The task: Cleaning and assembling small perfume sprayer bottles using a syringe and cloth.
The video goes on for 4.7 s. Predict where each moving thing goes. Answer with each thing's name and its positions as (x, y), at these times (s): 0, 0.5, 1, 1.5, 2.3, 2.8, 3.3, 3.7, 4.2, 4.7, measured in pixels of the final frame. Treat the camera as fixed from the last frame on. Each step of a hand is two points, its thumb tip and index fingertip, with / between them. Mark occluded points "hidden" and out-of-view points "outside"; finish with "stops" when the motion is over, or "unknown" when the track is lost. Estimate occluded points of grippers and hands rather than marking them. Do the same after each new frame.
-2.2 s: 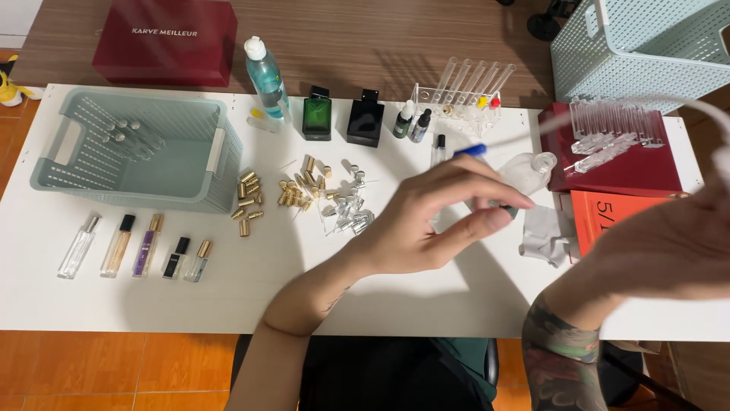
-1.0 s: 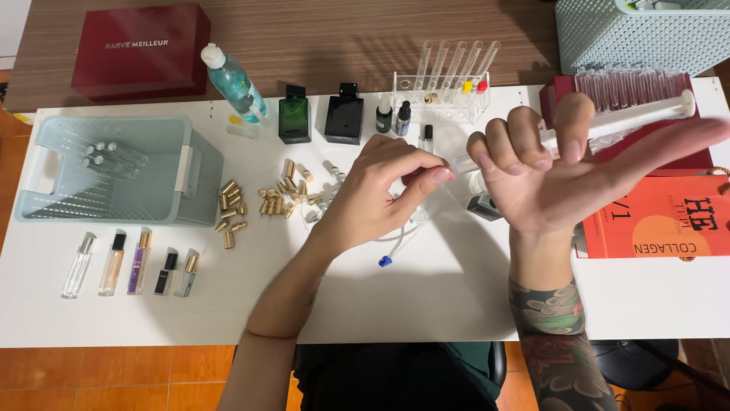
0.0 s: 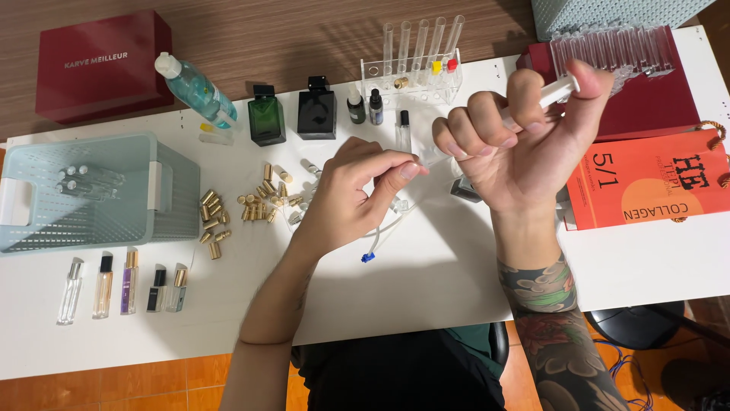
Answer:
clear plastic syringe: (510, 116) (550, 124) (378, 209) (398, 211) (399, 199) (413, 185) (677, 117) (676, 110) (650, 95) (578, 82)
clear tube with blue connector: (368, 257) (350, 279) (336, 221) (336, 187) (344, 182) (363, 186) (397, 222) (381, 194) (389, 204) (389, 204)
small clear glass perfume bottle: (399, 204) (399, 204) (399, 204) (399, 204) (399, 204) (399, 204) (399, 204) (399, 204) (399, 204) (387, 186)
left hand: (415, 170)/(420, 171) (389, 171)/(402, 187) (115, 158)/(157, 135) (345, 178)/(351, 142) (352, 169)/(354, 158) (375, 175)/(372, 169) (379, 208)/(389, 209) (371, 186)/(374, 161) (382, 196)/(379, 175) (394, 200)/(384, 186)
right hand: (584, 67)/(533, 132) (657, 80)/(573, 148) (369, 233)/(355, 194) (411, 212)/(373, 204) (375, 202)/(367, 184) (379, 176)/(394, 177) (693, 84)/(663, 102) outside (697, 116)/(670, 119) (712, 47)/(656, 56)

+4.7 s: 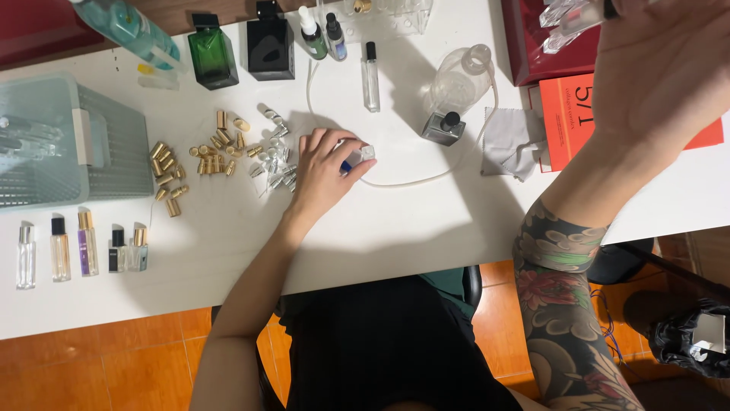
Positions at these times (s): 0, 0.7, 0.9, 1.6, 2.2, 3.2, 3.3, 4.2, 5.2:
clear plastic syringe: (593, 14) (589, 11) (587, 11) (588, 7) (611, 10) (536, 88) (536, 90) (503, 100) (334, 165)
small clear glass perfume bottle: (362, 154) (367, 98) (369, 109) (353, 110) (391, 112) (427, 134) (427, 134) (428, 139) hidden
left hand: (373, 163)/(361, 148) (379, 124)/(356, 102) (379, 131)/(358, 108) (368, 142)/(350, 102) (401, 148)/(389, 106) (436, 163)/(428, 127) (434, 164)/(426, 127) (434, 168)/(430, 129) (233, 93)/(209, 85)
right hand: outside outside/(637, 22) outside/(628, 17) outside/(602, 6) outside (601, 13)/(566, 51) (599, 17)/(566, 54) (590, 30)/(578, 33) (370, 158)/(368, 126)

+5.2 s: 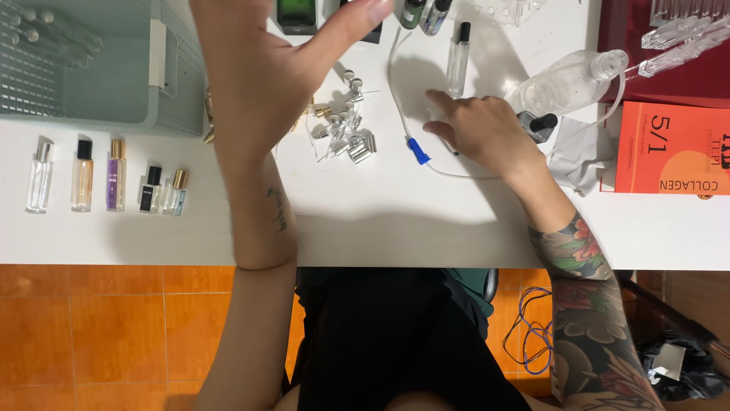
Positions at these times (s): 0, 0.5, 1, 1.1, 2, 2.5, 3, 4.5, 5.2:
small clear glass perfume bottle: hidden hidden hidden hidden hidden hidden outside (492, 70) (511, 84)
silver spray pump: hidden hidden hidden hidden hidden hidden hidden (526, 46) (543, 65)
right hand: (427, 129)/(432, 94) (373, 161)/(373, 135) (374, 159)/(374, 125) (373, 161)/(372, 125) (371, 148)/(376, 123) (381, 118)/(366, 99) (375, 112)/(377, 99) (522, 71)/(511, 44) (528, 80)/(606, 0)

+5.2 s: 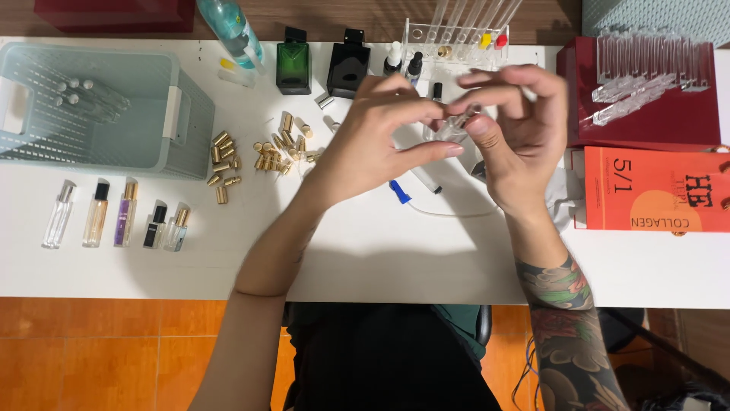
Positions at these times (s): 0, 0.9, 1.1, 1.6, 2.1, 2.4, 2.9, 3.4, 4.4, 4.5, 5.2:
small clear glass perfume bottle: (452, 129) (462, 135) (428, 116) (338, 59) (320, 54) (340, 57) (380, 82) (432, 137) hidden hidden hidden
silver spray pump: (470, 114) (482, 118) (453, 103) (338, 25) (323, 31) (346, 30) (386, 50) (452, 117) hidden hidden hidden
left hand: (453, 155)/(445, 119) (468, 161)/(459, 127) (442, 141)/(435, 105) (346, 79)/(314, 55) (334, 71)/(302, 39) (352, 75)/(323, 52) (383, 103)/(376, 78) (427, 144)/(443, 112) (252, 93)/(249, 68) (212, 91)/(209, 73) (67, 37)/(68, 36)
right hand: (461, 125)/(504, 71) (480, 121)/(546, 68) (490, 99)/(521, 61) (334, 101)/(329, 96) (355, 109)/(344, 98) (357, 131)/(358, 118) (420, 82)/(404, 61) (465, 131)/(427, 122) outside outside outside

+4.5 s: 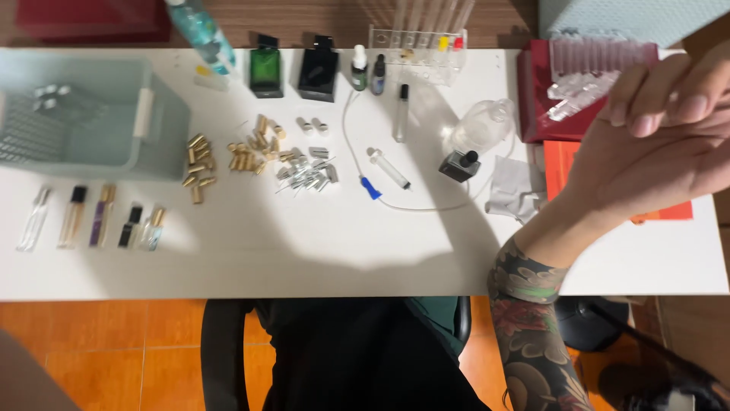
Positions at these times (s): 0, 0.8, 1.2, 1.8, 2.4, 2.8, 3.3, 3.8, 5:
small clear glass perfume bottle: hidden hidden hidden (489, 107) (499, 92) (512, 94) hidden hidden (434, 181)
silver spray pump: hidden hidden hidden hidden (502, 80) (516, 84) hidden hidden (433, 174)
left hand: (209, 141)/(206, 124) (80, 98)/(81, 97) (154, 17)/(158, 28) outside/(240, 21) outside/(239, 56) outside outside outside outside/(381, 6)
right hand: outside/(678, 129) outside/(708, 39) outside/(709, 18) (504, 81)/(506, 76) (520, 61)/(524, 65) (536, 63)/(536, 76) (403, 177)/(421, 172) (534, 47)/(545, 67) (428, 176)/(451, 170)

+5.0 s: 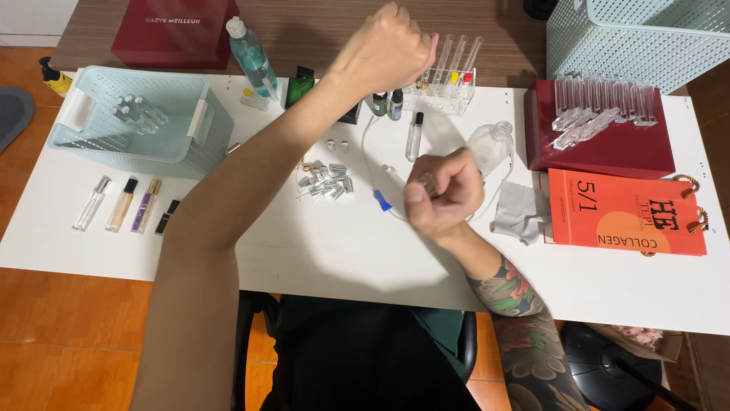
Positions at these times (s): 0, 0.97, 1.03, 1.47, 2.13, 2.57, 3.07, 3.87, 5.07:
small clear glass perfume bottle: (427, 186) (409, 202) (410, 196) hidden hidden hidden hidden (451, 184) (332, 104)
silver spray pump: (427, 180) (407, 197) hidden hidden hidden hidden hidden (446, 182) (318, 85)
left hand: (433, 41)/(398, 53) outside/(417, 13) outside/(418, 13) (447, 14)/(415, 34) outside/(332, 10) outside/(318, 6) outside/(267, 9) (291, 75)/(308, 111) (343, 122)/(324, 99)
right hand: (420, 180)/(443, 179) (403, 198)/(427, 195) (403, 193)/(427, 190) (528, 70)/(542, 83) (449, 116)/(466, 134) (488, 101)/(498, 118) (411, 163)/(434, 170) (429, 181)/(446, 159) (552, 199)/(554, 190)

